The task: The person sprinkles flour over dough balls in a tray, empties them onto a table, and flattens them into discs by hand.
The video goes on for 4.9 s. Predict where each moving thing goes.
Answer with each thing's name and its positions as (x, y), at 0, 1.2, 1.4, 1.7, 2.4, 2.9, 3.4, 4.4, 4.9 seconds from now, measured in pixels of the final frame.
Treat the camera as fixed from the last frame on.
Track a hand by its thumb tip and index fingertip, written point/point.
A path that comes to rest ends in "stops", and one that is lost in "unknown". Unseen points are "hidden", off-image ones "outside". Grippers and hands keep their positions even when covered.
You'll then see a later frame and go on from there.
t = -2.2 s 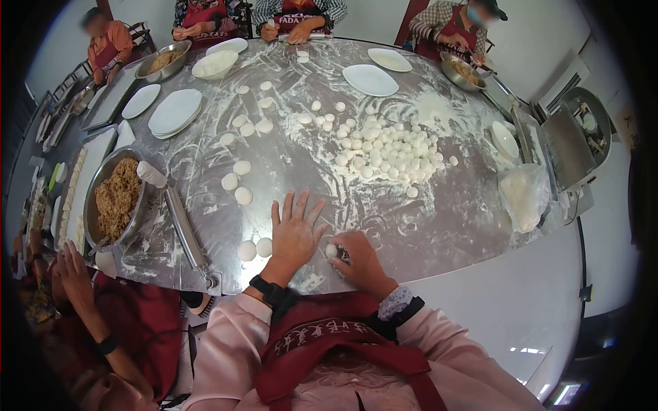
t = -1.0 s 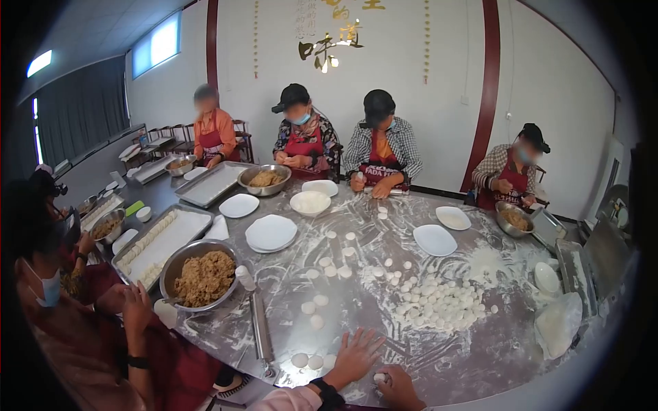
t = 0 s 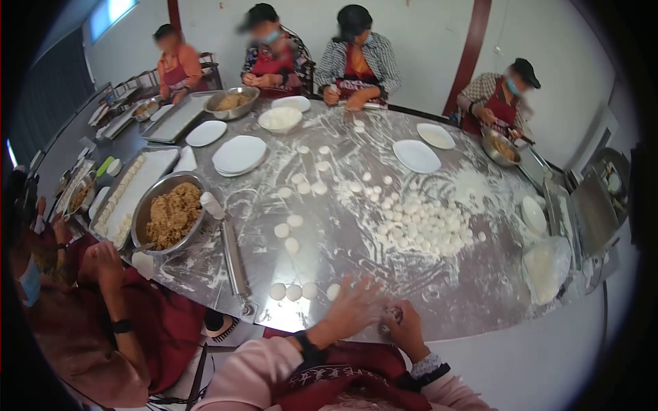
white dough piece: (334, 292) (311, 255) stops
white dough piece: hidden hidden hidden hidden hidden (375, 291) (367, 288) (349, 281) (349, 281)
white dough piece: hidden hidden hidden hidden hidden hidden hidden (427, 291) (394, 297)
left hand: (378, 321)/(389, 299) (357, 285)/(364, 262) (358, 284)/(364, 259) (387, 284)/(396, 260) (392, 292)/(396, 280) (358, 296)/(362, 284) (380, 272)/(379, 244) (390, 293)/(399, 271) (359, 281)/(360, 259)
right hand: (392, 315)/(395, 308) (374, 205)/(371, 194) (382, 237)/(379, 226) (395, 278)/(394, 265) (401, 302)/(404, 285) (382, 305)/(386, 294) (385, 314)/(385, 297) (415, 313)/(420, 301) (373, 311)/(378, 297)

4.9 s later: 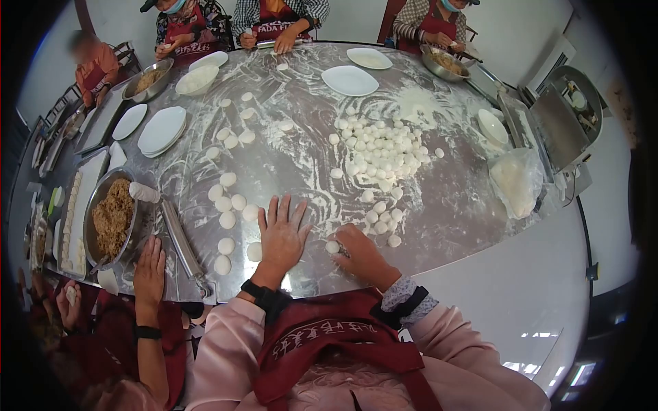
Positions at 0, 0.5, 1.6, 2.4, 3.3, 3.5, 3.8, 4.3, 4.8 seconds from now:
white dough piece: (332, 247) hidden hidden (280, 241) stops
left hand: (309, 227)/(304, 202) (364, 231)/(369, 204) (313, 212)/(316, 198) (361, 223)/(360, 194) (332, 215)/(326, 191) (352, 207)/(350, 177) (358, 217)/(358, 190) (346, 223)/(346, 198) (376, 217)/(379, 192)
right hand: (333, 258)/(334, 241) (383, 236)/(382, 222) (336, 237)/(334, 226) (368, 205)/(369, 190) (339, 241)/(340, 225) (355, 237)/(360, 218) (404, 233)/(415, 203) (387, 204)/(391, 190) (387, 234)/(395, 220)

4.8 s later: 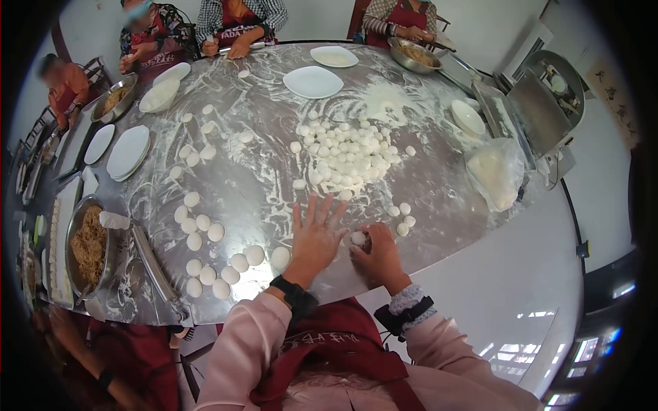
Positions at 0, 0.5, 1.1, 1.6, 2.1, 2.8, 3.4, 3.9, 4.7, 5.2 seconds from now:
white dough piece: (194, 288) (194, 288) (194, 288) (194, 288) (194, 288) (194, 288) (194, 288) (194, 288) (198, 285) (194, 257)
white dough piece: hidden hidden hidden hidden (411, 220) (411, 220) (409, 222) (346, 250) (307, 229) (286, 216)
left hand: (343, 228)/(343, 201) (338, 226)/(337, 195) (311, 232)/(309, 207) (336, 227)/(337, 198) (319, 238)/(318, 212) (356, 240)/(360, 213) (371, 239)/(378, 215) (339, 229)/(341, 203) (247, 282)/(231, 257) (159, 268)/(131, 247)
right hand: (356, 245)/(363, 230) (363, 232)/(368, 217) (335, 257)/(336, 242) (347, 249)/(352, 232) (340, 246)/(344, 231) (374, 227)/(378, 214) (412, 225)/(417, 210) (340, 254)/(345, 235) (275, 301)/(254, 277) (308, 197)/(299, 174)

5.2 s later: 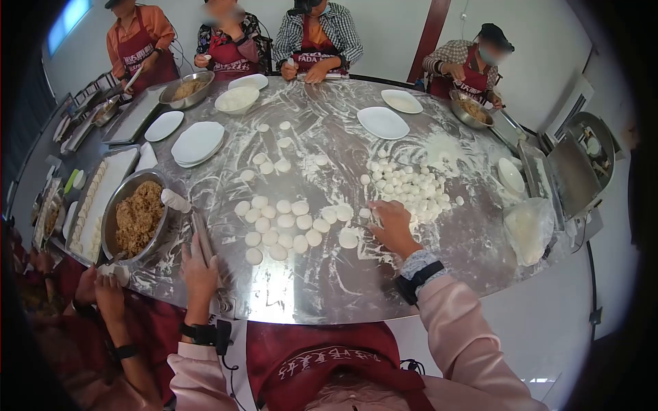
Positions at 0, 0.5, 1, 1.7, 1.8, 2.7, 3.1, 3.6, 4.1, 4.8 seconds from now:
steel rolling pin with white handle: (206, 245) (236, 233) (290, 308) (289, 310) (287, 310) (290, 309) (290, 310) (286, 309) (302, 307) (293, 296)
white dough piece: hidden (376, 267) (373, 269) (369, 273) (369, 273) (369, 273) (369, 273) (369, 273) (310, 263) hidden
white dough piece: hidden hidden hidden hidden (403, 242) (405, 273) (365, 268) (306, 258) stops
left hand: (215, 257)/(192, 230) (241, 244)/(226, 216) (308, 318)/(320, 296) (311, 321)/(319, 299) (312, 321)/(319, 299) (314, 320)/(321, 296) (312, 319)/(320, 295) (308, 314)/(316, 291) (308, 275)/(315, 267) (322, 274)/(316, 272)
right hand: (373, 225)/(369, 204) (376, 273)/(379, 263) (361, 266)/(362, 238) (400, 239)/(393, 227) (405, 244)/(402, 234) (404, 279)/(408, 264) (378, 264)/(377, 238) (356, 246)/(354, 234) (344, 311)/(347, 302) (341, 244)/(345, 246)

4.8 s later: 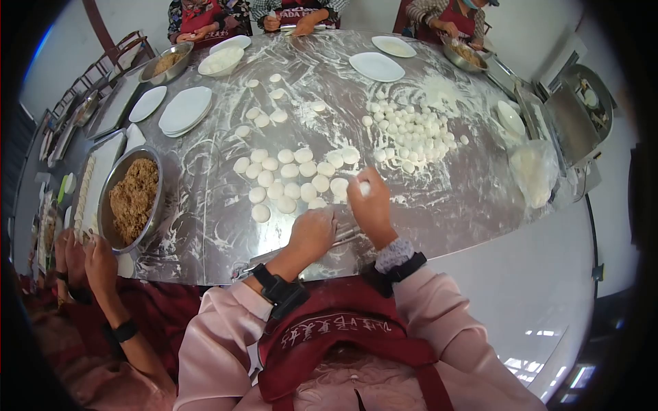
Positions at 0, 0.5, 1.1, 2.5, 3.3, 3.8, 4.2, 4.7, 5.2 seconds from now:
steel rolling pin with white handle: (308, 250) (296, 249) (320, 268) (298, 252) (298, 250) (302, 256) (299, 256) (309, 266) (303, 273)
white dough piece: hidden hidden (337, 243) (332, 253) (333, 250) (333, 236) (331, 235) (328, 243) (295, 236)
left hand: (337, 221)/(330, 221) (336, 216)/(330, 212) (330, 233)/(328, 231) (332, 221)/(333, 216) (332, 222)/(333, 217) (329, 223)/(331, 219) (329, 225)/(330, 221) (324, 231)/(324, 227) (303, 227)/(301, 207)
right hand: (354, 185)/(358, 187) (352, 182)/(360, 182) (368, 216)/(376, 215) (355, 187)/(363, 186) (350, 177)/(358, 177) (358, 193)/(367, 191) (357, 191)/(365, 190) (370, 215)/(377, 214) (375, 236)/(381, 238)

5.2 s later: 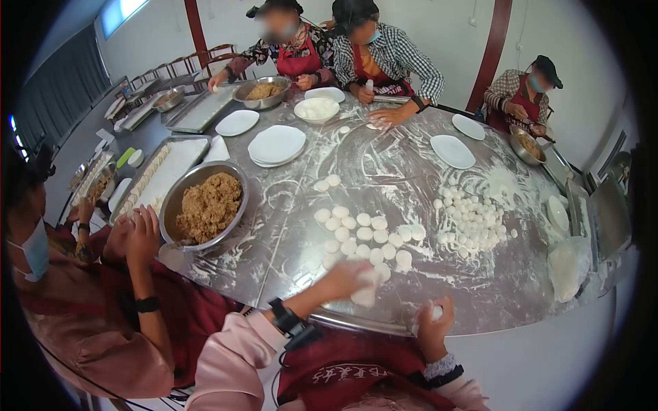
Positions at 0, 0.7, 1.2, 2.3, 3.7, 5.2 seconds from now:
steel rolling pin with white handle: (355, 323) (356, 317) (355, 313) (364, 317) (373, 325) (362, 307)
white square plate: (277, 144) (277, 144) (280, 146) (289, 210) (295, 218) (295, 218)
white dough piece: (365, 291) (288, 121) (288, 121) (303, 200) (293, 209) (293, 209)
white dough piece: (381, 272) (381, 272) (381, 272) (381, 272) (378, 306) hidden
left hand: (370, 285)/(371, 267) (279, 164)/(276, 151) (290, 164)/(290, 161) (329, 219)/(338, 206) (382, 303)/(382, 297) (396, 294)/(395, 289)
right hand: (425, 305)/(429, 308) (419, 310)/(422, 304) (426, 302)/(431, 304) (420, 295)/(427, 295) (422, 300)/(429, 301) (421, 268)/(427, 268)

